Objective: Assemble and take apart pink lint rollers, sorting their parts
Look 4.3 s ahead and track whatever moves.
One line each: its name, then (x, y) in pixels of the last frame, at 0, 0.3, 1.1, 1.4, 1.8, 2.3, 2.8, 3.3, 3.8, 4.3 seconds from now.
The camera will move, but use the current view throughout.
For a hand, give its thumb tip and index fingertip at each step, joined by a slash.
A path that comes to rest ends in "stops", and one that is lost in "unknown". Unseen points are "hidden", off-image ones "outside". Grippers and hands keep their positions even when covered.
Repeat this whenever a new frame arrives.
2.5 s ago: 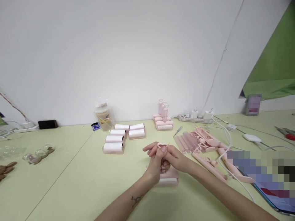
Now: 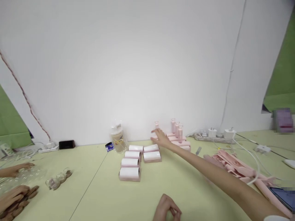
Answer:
white adhesive roll: (152, 156) (153, 159) (161, 175) (167, 192) (167, 202) (172, 206) (173, 206) (172, 205) (172, 205) (170, 211)
translucent pink roller cover: (153, 160) (153, 163) (159, 166) (174, 182) (191, 199) (187, 196) (183, 196) (184, 197) (193, 212) (199, 210)
round pink end cap: hidden hidden hidden hidden (184, 196) (180, 198) (185, 202) (190, 208) (195, 213) (183, 179)
right hand: (152, 138)/(151, 134) (158, 164)/(159, 163) (165, 171)/(162, 164) (174, 175)/(173, 178) (192, 186)/(187, 186) (184, 207)/(183, 203) (182, 205)/(184, 206) (186, 211)/(187, 204) (203, 216)/(199, 215) (184, 179)/(180, 179)

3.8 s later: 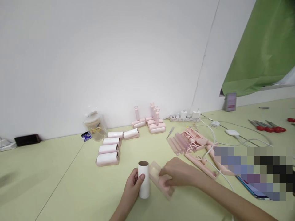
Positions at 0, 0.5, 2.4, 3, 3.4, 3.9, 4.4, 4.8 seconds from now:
white adhesive roll: (144, 180) (142, 185) hidden (149, 156) (146, 154) (150, 157) (152, 157) (156, 183)
round pink end cap: (163, 180) (155, 157) hidden (152, 164) (152, 164) (156, 170) (157, 171) hidden
pink roller frame: (201, 165) (201, 165) (201, 165) (189, 161) (163, 151) (160, 155) (162, 155) (166, 192)
left hand: (145, 173)/(142, 180) (143, 176)/(143, 170) unknown
right hand: (169, 181)/(166, 181) (155, 157)/(153, 157) (169, 152)/(167, 148) (187, 151)/(182, 152) (158, 146)/(156, 133) (155, 149)/(155, 136) (157, 148)/(157, 137) (167, 170)/(160, 161)

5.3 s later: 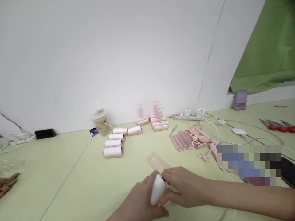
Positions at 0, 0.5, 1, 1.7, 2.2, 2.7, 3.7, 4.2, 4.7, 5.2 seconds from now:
white adhesive roll: (158, 190) (159, 201) (153, 162) (161, 174) stops
translucent pink roller cover: (158, 164) (158, 164) (159, 170) (160, 176) (160, 176) (159, 176) (160, 176) (160, 176) (161, 175) (164, 175)
pink roller frame: (165, 195) (169, 202) (159, 158) (161, 167) stops
translucent pink handle tube: hidden hidden hidden hidden (185, 139) (163, 155) (161, 158) (161, 161) (160, 158) (160, 158)
pink heart-loop handle cap: (203, 157) (203, 157) (203, 157) (203, 157) (203, 157) hidden hidden hidden (196, 150) (194, 149)
left hand: (167, 213)/(164, 183) outside/(168, 194) (154, 160)/(146, 141) (158, 184)/(153, 160) (156, 177)/(153, 160) (157, 177)/(155, 163) (157, 177)/(156, 163) (158, 177)/(156, 164) (155, 177)/(150, 154) (159, 172)/(149, 143)
right hand: (171, 189)/(168, 191) (177, 204)/(173, 198) (164, 170)/(160, 160) (170, 170)/(163, 167) (179, 132)/(184, 135) (167, 154)/(164, 153) (165, 164)/(158, 162) (167, 161)/(155, 167) (200, 154)/(194, 154) (194, 153)/(195, 156)

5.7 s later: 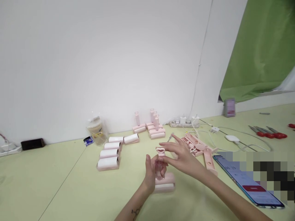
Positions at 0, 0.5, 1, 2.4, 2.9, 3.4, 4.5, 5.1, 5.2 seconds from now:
white adhesive roll: (164, 186) (164, 186) (164, 187) (159, 179) (139, 130) (139, 133) (142, 133) stops
translucent pink roller cover: (165, 190) (165, 189) (165, 190) (159, 183) (138, 133) (138, 135) (142, 135) stops
pink roller frame: (165, 179) (164, 179) (165, 180) (159, 171) (139, 127) (138, 129) (141, 129) stops
translucent pink handle tube: (159, 168) (160, 171) (161, 172) (157, 160) (137, 119) (137, 123) (140, 122) stops
pink heart-loop handle cap: (161, 151) (159, 157) (157, 158) (155, 144) (137, 112) (137, 116) (139, 116) stops
white adhesive roll: (131, 138) (131, 138) (131, 138) (131, 138) (131, 138) (131, 138) (145, 156) (164, 162) (166, 163)
translucent pink roller cover: (131, 142) (131, 142) (131, 142) (131, 142) (131, 142) (131, 142) (143, 155) (158, 161) (159, 160)
left hand: (147, 153)/(165, 165) (149, 155)/(162, 168) (161, 157)/(160, 166) (140, 150)/(147, 147) unknown
right hand: (158, 158)/(157, 155) (156, 163)/(158, 162) (156, 162)/(154, 162) (152, 147)/(152, 147) (132, 112)/(132, 109) (134, 118)/(132, 116) (144, 148)/(139, 154) (165, 155)/(157, 159) (166, 154)/(157, 159)

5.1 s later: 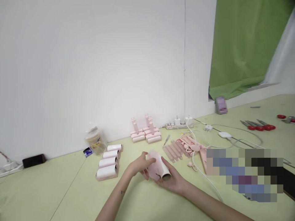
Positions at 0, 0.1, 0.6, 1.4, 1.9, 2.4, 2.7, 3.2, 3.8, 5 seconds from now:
white adhesive roll: (161, 166) (162, 167) (164, 168) (168, 161) (158, 192) (151, 196) (152, 198) (153, 199) (155, 217) (158, 205)
translucent pink roller cover: (154, 165) (155, 165) (151, 169) (147, 180) (144, 177) stops
round pink end cap: hidden hidden hidden (163, 169) (160, 170) (158, 172) (149, 188) (148, 187) hidden (153, 177)
round pink end cap: hidden hidden hidden hidden hidden hidden (153, 209) (153, 208) (153, 213) outside
left hand: (156, 160)/(149, 154) (155, 159)/(148, 152) (149, 168)/(143, 153) (148, 186)/(138, 172) (135, 176)/(142, 173) (155, 195)/(146, 176) (161, 204)/(149, 179) (159, 207)/(145, 180) (157, 219)/(155, 201) (143, 193)/(143, 174)
right hand: (160, 158)/(153, 164) (161, 158)/(154, 164) (162, 159)/(155, 163) (165, 153)/(161, 160) (154, 177)/(149, 193) (158, 175)/(154, 166) (159, 207)/(150, 213) (159, 212)/(148, 215) (155, 182)/(148, 193) outside/(152, 183)

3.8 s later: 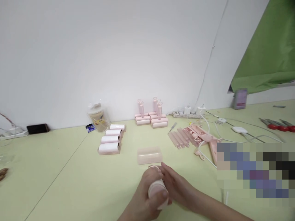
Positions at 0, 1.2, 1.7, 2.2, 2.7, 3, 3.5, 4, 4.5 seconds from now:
white adhesive roll: (158, 194) (163, 184) (148, 182) (148, 182) (143, 147) (142, 141) (148, 146) (154, 151) (154, 172)
round pink end cap: hidden (160, 158) (148, 159) (148, 158) (138, 132) (136, 129) hidden hidden hidden
round pink end cap: (158, 191) (165, 209) (147, 204) (149, 204) (146, 159) (146, 150) (153, 157) (162, 165) hidden
pink roller frame: (199, 132) (199, 132) (199, 132) (202, 132) (182, 135) (175, 141) (166, 148) (168, 152) (163, 178)
left hand: (161, 196)/(161, 181) (149, 171)/(148, 154) (144, 159)/(156, 180) (143, 159)/(156, 179) (136, 134)/(142, 138) (134, 130)/(141, 133) unknown
right hand: (160, 163)/(151, 172) (166, 213)/(160, 163) (188, 123)/(189, 123) (190, 126)/(189, 122) (177, 124)/(173, 121) (165, 126)/(162, 126) (160, 130)/(159, 129) (158, 132)/(157, 131) (165, 168)/(160, 163)

